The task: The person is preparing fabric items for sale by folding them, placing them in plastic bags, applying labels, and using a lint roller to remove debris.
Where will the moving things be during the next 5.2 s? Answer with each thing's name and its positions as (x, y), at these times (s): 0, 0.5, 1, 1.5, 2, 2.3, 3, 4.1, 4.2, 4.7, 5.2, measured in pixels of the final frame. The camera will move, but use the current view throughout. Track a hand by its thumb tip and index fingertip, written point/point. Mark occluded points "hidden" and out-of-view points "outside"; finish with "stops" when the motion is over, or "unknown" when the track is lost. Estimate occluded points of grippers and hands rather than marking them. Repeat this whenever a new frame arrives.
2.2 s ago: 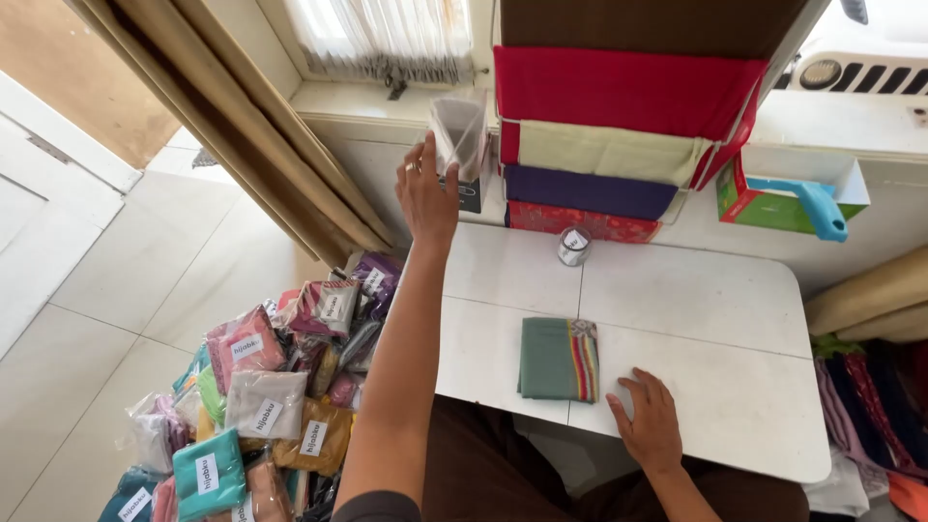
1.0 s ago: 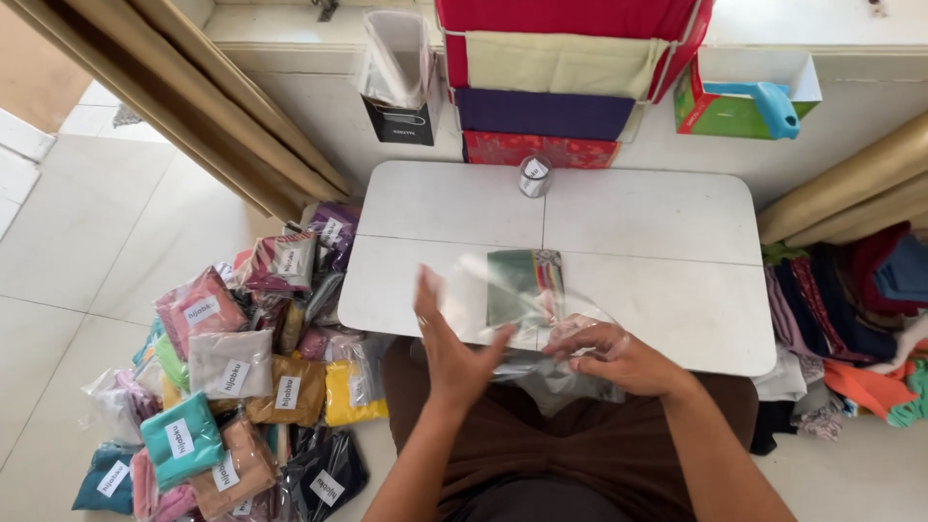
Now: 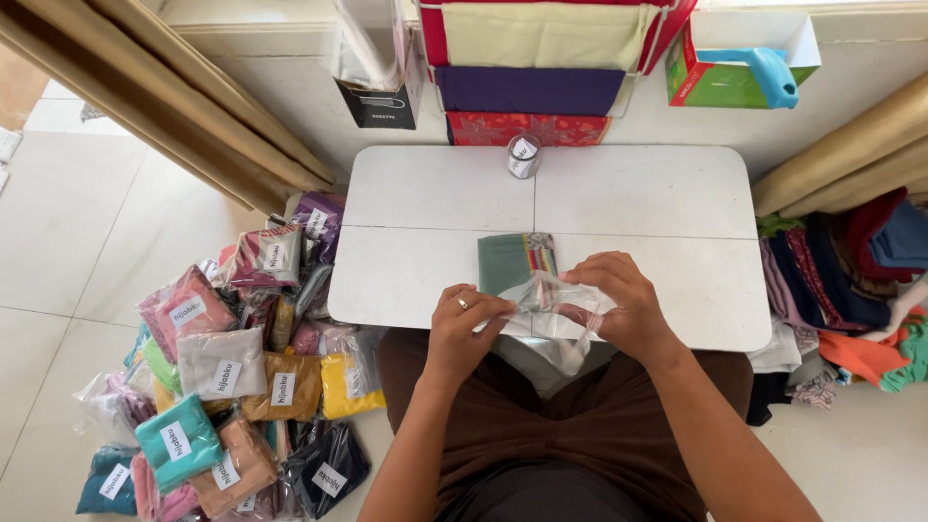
folded green scarf with striped border: (518, 267) (518, 267) (520, 275) (599, 296) (586, 334) (572, 346) (568, 341) (576, 321) (575, 313) (577, 329) (575, 310)
clear plastic bag: (548, 316) (456, 271) (421, 270) (457, 257) stops
left hand: (511, 310)/(514, 306) (441, 290)/(445, 298) (466, 307)/(444, 278) (557, 328)/(495, 236) (573, 323)/(567, 304) (531, 372)/(534, 317) (545, 336)/(542, 319) (557, 321)/(560, 297) (550, 315)/(552, 291) (551, 326)/(572, 305) (560, 293)/(548, 271)
right hand: (555, 305)/(560, 282) (572, 289)/(601, 265) (534, 283)/(552, 278) (616, 305)/(607, 287) (619, 340)/(595, 276) (592, 356)/(574, 328) (643, 318)/(547, 314) (600, 314)/(593, 300) (605, 319)/(589, 290) (586, 377)/(568, 279) (564, 325)/(566, 283)

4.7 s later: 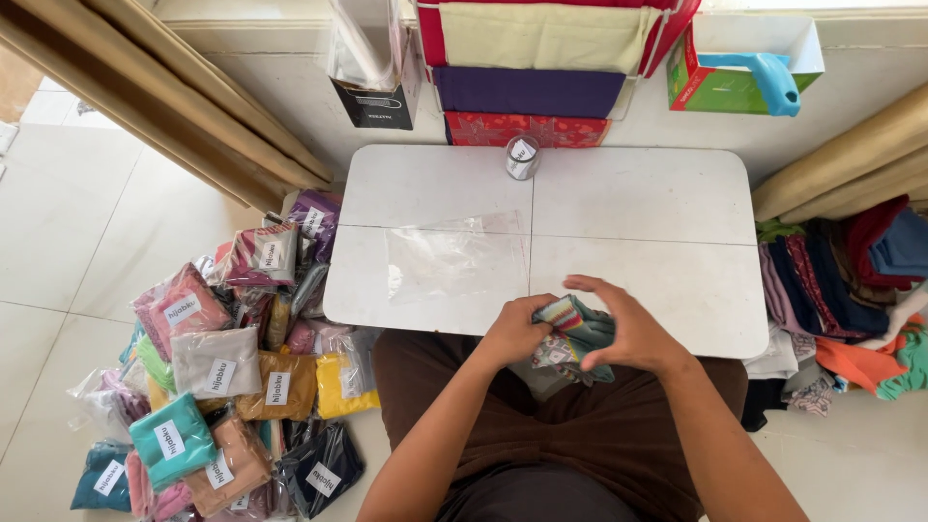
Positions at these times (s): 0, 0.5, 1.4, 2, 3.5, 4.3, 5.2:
folded green scarf with striped border: (574, 334) (573, 315) (599, 302) (579, 327) (548, 303) (541, 310) (528, 323)
clear plastic bag: (455, 260) (455, 260) (455, 260) (491, 271) (490, 259) (494, 302) (486, 291)
left hand: (549, 329)/(570, 308) (558, 296)/(546, 273) (576, 361)/(580, 337) (519, 324)/(527, 311) (545, 337)/(520, 307) (556, 334)/(520, 298) (463, 300)/(522, 288)
right hand: (582, 382)/(566, 282) (562, 328)/(565, 285) (598, 293)/(596, 276) (570, 348)/(555, 307) (554, 319)/(552, 290) (561, 320)/(557, 302) (524, 385)/(534, 318)

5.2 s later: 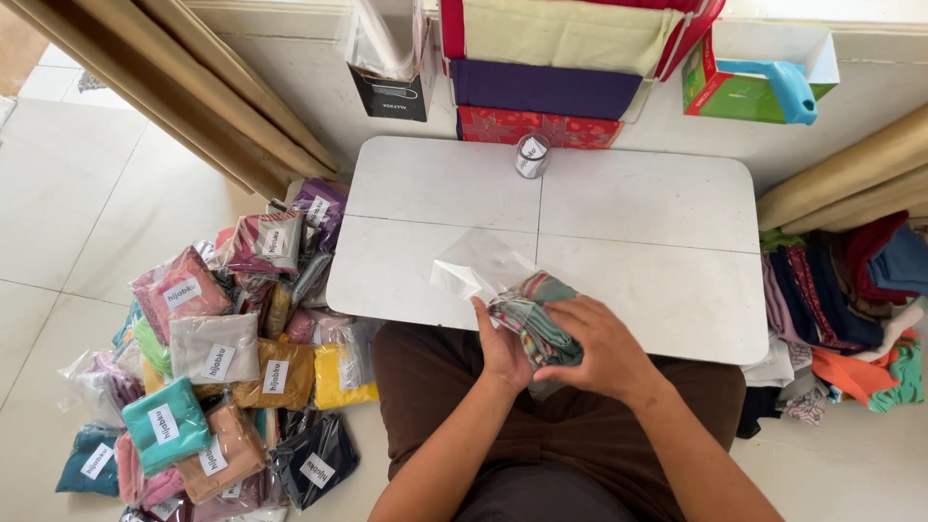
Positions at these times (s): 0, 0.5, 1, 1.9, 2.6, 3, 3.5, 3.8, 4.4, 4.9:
folded green scarf with striped border: (538, 319) (558, 312) (543, 320) (537, 308) (553, 257) (530, 255) (552, 292) (538, 266) (596, 267) (572, 247)
clear plastic bag: (500, 284) (504, 282) (506, 284) (518, 280) (557, 264) (535, 271) (561, 293) (553, 265) (604, 238) (589, 222)
left hand: (474, 294)/(532, 284) (491, 281)/(487, 300) (499, 294)/(542, 289) (482, 303)/(537, 281) (540, 289)/(554, 269) (506, 283)/(552, 258) (460, 286)/(525, 273) (494, 279)/(514, 261) (549, 320)/(517, 207) (541, 248)/(547, 214)
right hand: (532, 381)/(544, 315) (579, 323)/(560, 301) (522, 363)/(529, 324) (505, 402)/(526, 331) (510, 368)/(530, 285) (555, 393)/(557, 364) (603, 318)/(589, 296) (691, 316)/(649, 220) (620, 259)/(630, 177) (610, 244)/(607, 223)

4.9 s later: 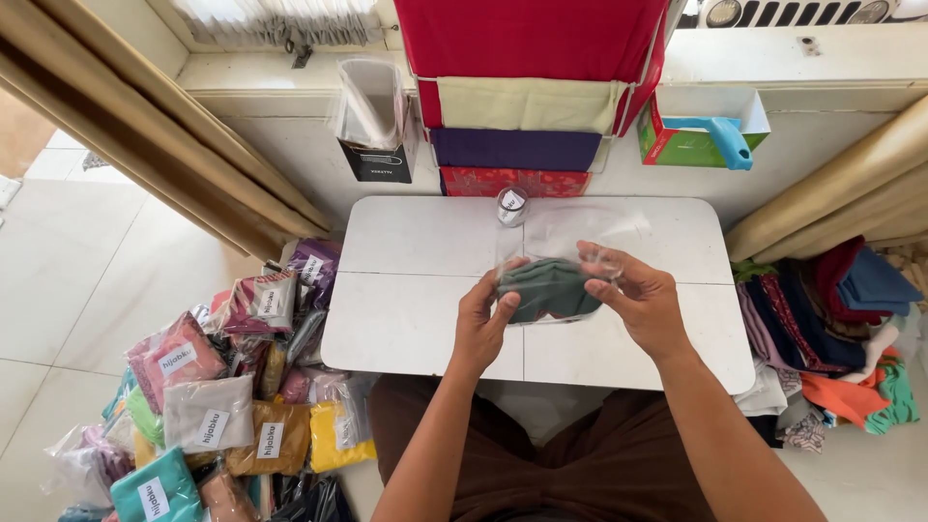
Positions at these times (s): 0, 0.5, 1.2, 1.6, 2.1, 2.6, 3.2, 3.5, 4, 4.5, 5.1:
folded green scarf with striped border: (548, 290) (540, 306) (556, 306) (555, 316) (542, 321) (543, 321) (531, 332) (458, 278) (456, 280) (465, 318) (465, 318)
clear plastic bag: (558, 267) (531, 263) (554, 265) (557, 281) (542, 281) (552, 288) (546, 301) (479, 278) (474, 279) (491, 317) (491, 317)
left hand: (519, 293)/(523, 261) (494, 276)/(504, 267) (533, 366)/(538, 319) (546, 358)/(532, 295) (521, 304)/(522, 295) (517, 296)/(523, 282) (499, 288)/(517, 295) (493, 301)/(488, 284) (469, 290)/(466, 270) (485, 326)/(469, 290) (482, 325)/(467, 290)
right hand: (582, 285)/(578, 266) (554, 346)/(557, 294) (570, 345)/(571, 321) (577, 331)/(572, 315) (576, 330)/(571, 281) (569, 328)/(569, 274) (573, 308)/(566, 295) (608, 289)/(592, 277) (613, 321)/(600, 322) (586, 292)/(589, 288) (525, 204)/(518, 200)

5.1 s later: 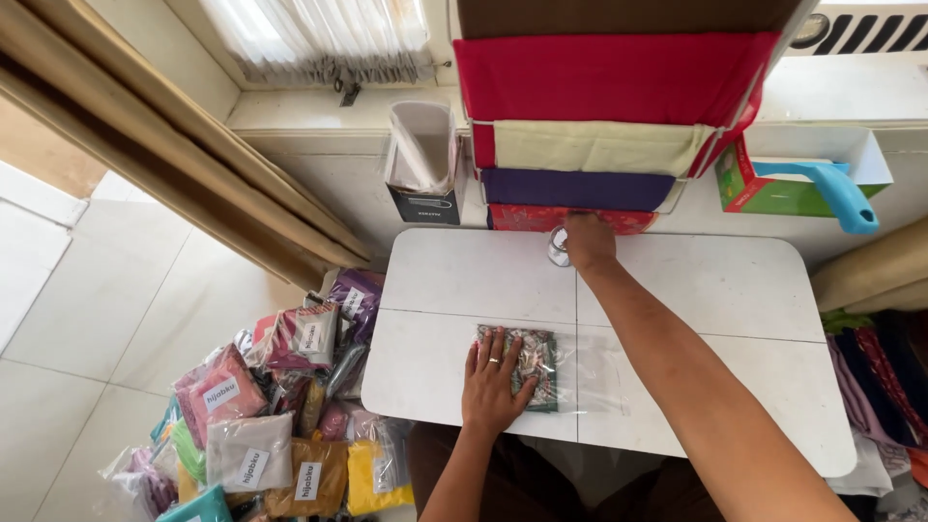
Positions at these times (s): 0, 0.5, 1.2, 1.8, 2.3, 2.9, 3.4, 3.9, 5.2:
folded green scarf with striped border: (518, 368) (518, 368) (518, 368) (518, 368) (522, 373) (525, 375) (536, 385) stops
clear plastic bag: (545, 370) (545, 370) (545, 370) (544, 369) (550, 384) (541, 386) (548, 396) (559, 398) (557, 396)
white hijabku label: hidden hidden (645, 302) (662, 394) (624, 395) (584, 396) (594, 401) (606, 408) (589, 416)
left hand: (536, 376)/(519, 337) (534, 378)/(517, 337) (534, 380)/(515, 339) (625, 391)/(619, 396) (624, 409)/(619, 415) (624, 430)/(615, 429) (612, 424)/(606, 427) (608, 431)/(599, 430) (645, 456)/(638, 454)
right hand: (580, 241)/(573, 236) (567, 239)/(564, 238) (640, 316)/(646, 297) (668, 401)/(668, 390) (615, 402)/(615, 401) (591, 403)/(583, 393) (612, 426)/(611, 419) (634, 414)/(634, 411) (606, 419)/(608, 399)

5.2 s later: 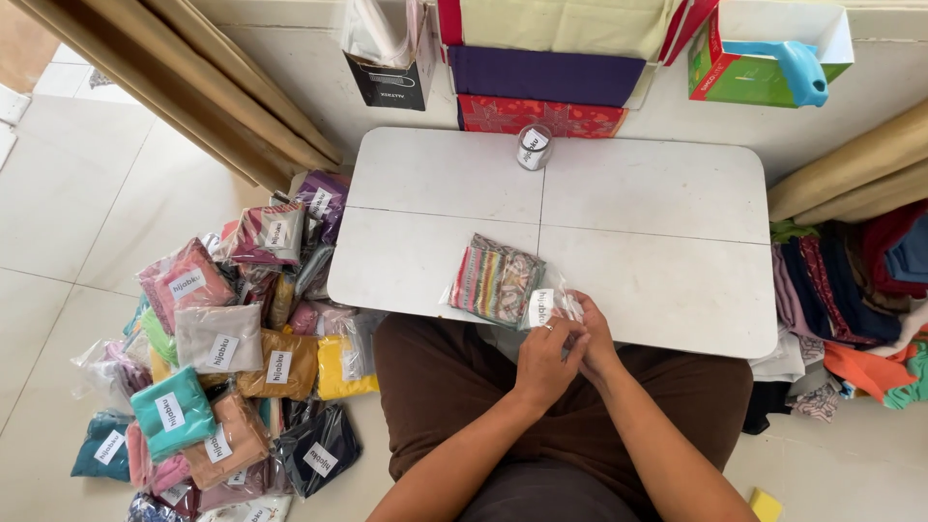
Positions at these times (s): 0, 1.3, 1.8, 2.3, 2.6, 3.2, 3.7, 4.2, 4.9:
folded green scarf with striped border: (496, 280) (511, 288) (515, 303) (520, 304) (523, 305) (527, 306) (528, 306) (530, 306) (529, 299)
clear plastic bag: (512, 286) (520, 290) (525, 302) (528, 304) (530, 305) (536, 306) (538, 306) (540, 306) (539, 299)
left hand: (587, 336)/(581, 334) (470, 297)/(450, 272) (491, 296)/(486, 287) (522, 315)/(495, 287) (526, 315)/(494, 276) (523, 297)/(512, 279) (519, 295)/(510, 279) (533, 314)/(516, 284) (529, 296)/(514, 271)
right hand: (557, 309)/(562, 293) (532, 300)/(545, 288) (537, 317)/(545, 305) (550, 306)/(550, 293) (541, 325)/(545, 300) (546, 310)/(553, 295) (544, 311)/(545, 295) (546, 320)/(551, 307) (551, 314)/(562, 302)

